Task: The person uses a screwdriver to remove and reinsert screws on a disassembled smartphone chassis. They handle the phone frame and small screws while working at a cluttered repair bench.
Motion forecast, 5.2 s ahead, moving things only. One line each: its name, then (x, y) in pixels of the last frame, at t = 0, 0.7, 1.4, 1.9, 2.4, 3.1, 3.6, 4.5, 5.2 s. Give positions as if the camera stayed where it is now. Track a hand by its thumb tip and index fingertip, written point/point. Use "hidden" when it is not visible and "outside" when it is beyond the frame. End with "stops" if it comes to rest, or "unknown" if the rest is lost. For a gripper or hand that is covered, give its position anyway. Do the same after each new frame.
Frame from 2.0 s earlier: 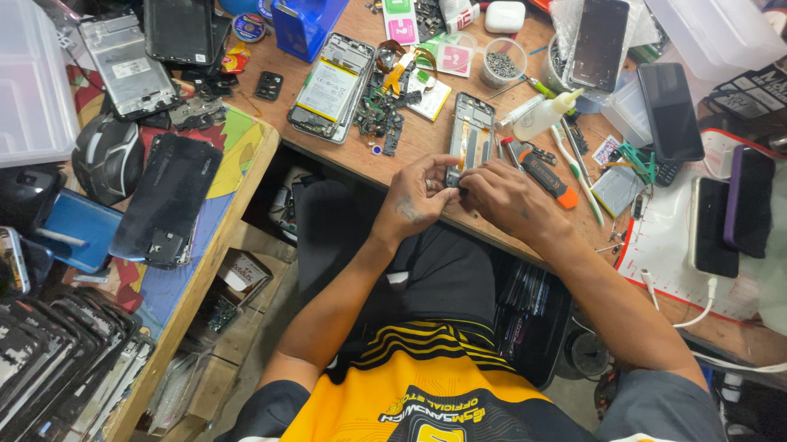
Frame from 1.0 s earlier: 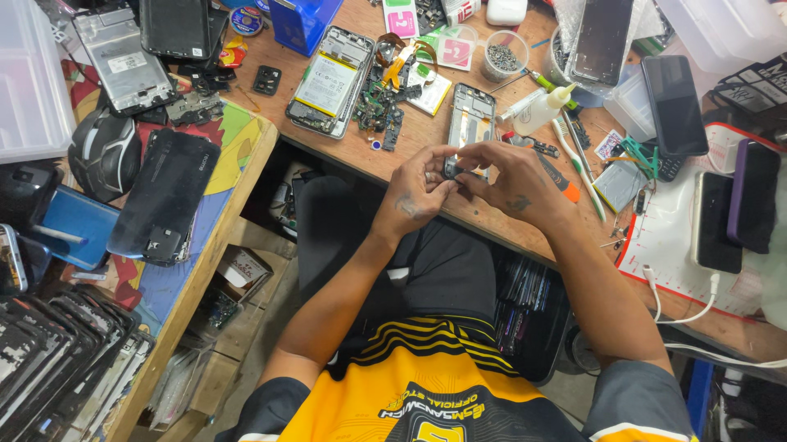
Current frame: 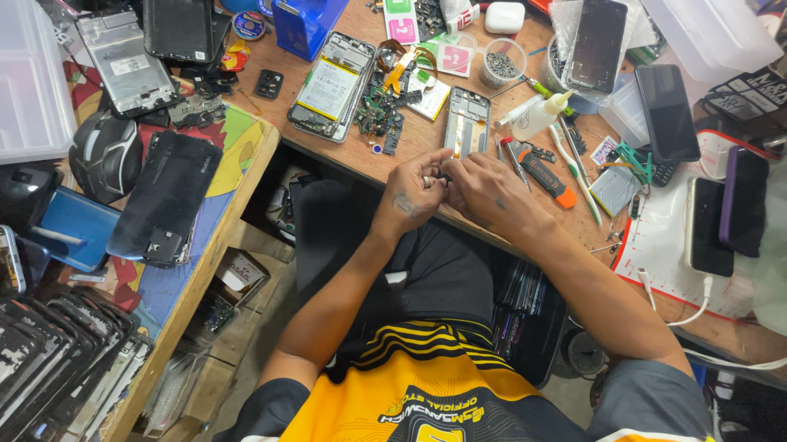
right hand: (448, 188)/(453, 175) (468, 178)/(469, 163) (468, 187)/(469, 167) (465, 188)/(468, 167) (460, 186)/(462, 167) (471, 171)/(473, 153) (462, 179)/(464, 156) (461, 180)/(463, 160) (457, 188)/(462, 178)

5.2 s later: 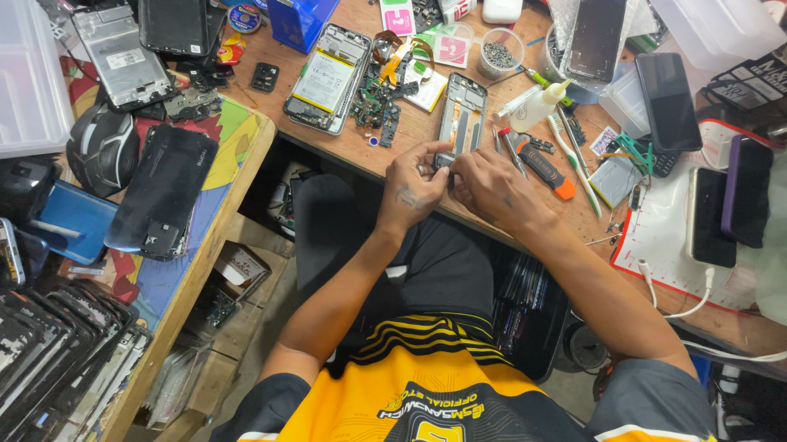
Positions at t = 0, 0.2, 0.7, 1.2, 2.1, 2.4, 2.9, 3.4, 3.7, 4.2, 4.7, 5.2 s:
silver smartphone chassis with orange flex cables: (461, 122) (462, 125) (460, 117) (462, 122) (467, 111) (460, 117) (457, 111) (450, 109) (447, 110) (458, 132) (453, 145) (449, 126)
small black phone speaker module: (445, 161) (445, 164) (449, 160) (466, 169) (465, 167) (464, 173) (460, 177) (456, 182) (462, 182) (495, 116) (410, 50) hidden
left hand: (444, 169)/(449, 145) (448, 173)/(451, 145) (442, 170)/(449, 137) (439, 148)/(437, 130) (439, 160)/(440, 147) (443, 158)/(437, 143) (443, 139)/(436, 132) (438, 135)/(435, 131) (436, 135)/(434, 131) (443, 147)/(441, 140) (442, 146)/(442, 145) (438, 144)/(434, 139)
right hand: (455, 180)/(461, 170) (453, 186)/(460, 168) (468, 167)/(470, 145) (459, 182)/(474, 160) (459, 182)/(480, 160) (460, 186)/(474, 161) (451, 174)/(473, 171) (468, 173)/(469, 171) (472, 176)/(481, 178) (502, 132)/(511, 123) (421, 64)/(423, 57) (461, 87)/(457, 80)

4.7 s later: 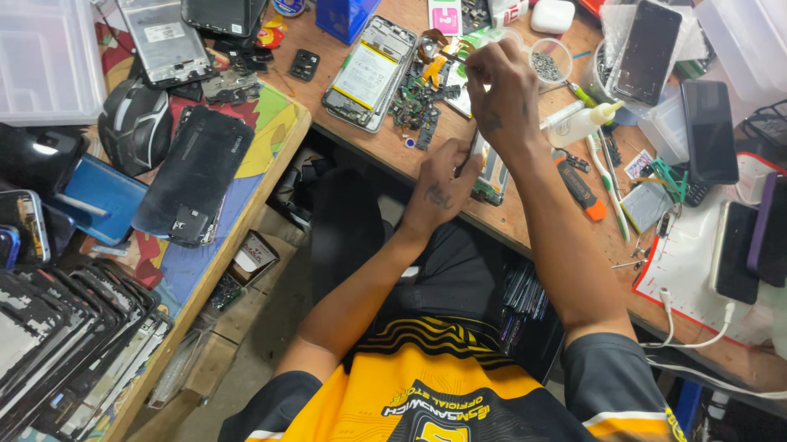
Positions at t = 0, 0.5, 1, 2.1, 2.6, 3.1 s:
silver smartphone chassis with orange flex cables: (491, 157) (489, 137) (494, 133) (501, 149) stops
left hand: (480, 157)/(478, 156) (475, 154)/(471, 148) (474, 157)/(473, 142) (478, 174)/(479, 160) stops
right hand: (469, 70)/(473, 63) (508, 99)/(506, 91) (515, 184)/(526, 177) (508, 152)/(514, 130) (512, 149)/(524, 134) (513, 147)/(521, 142)

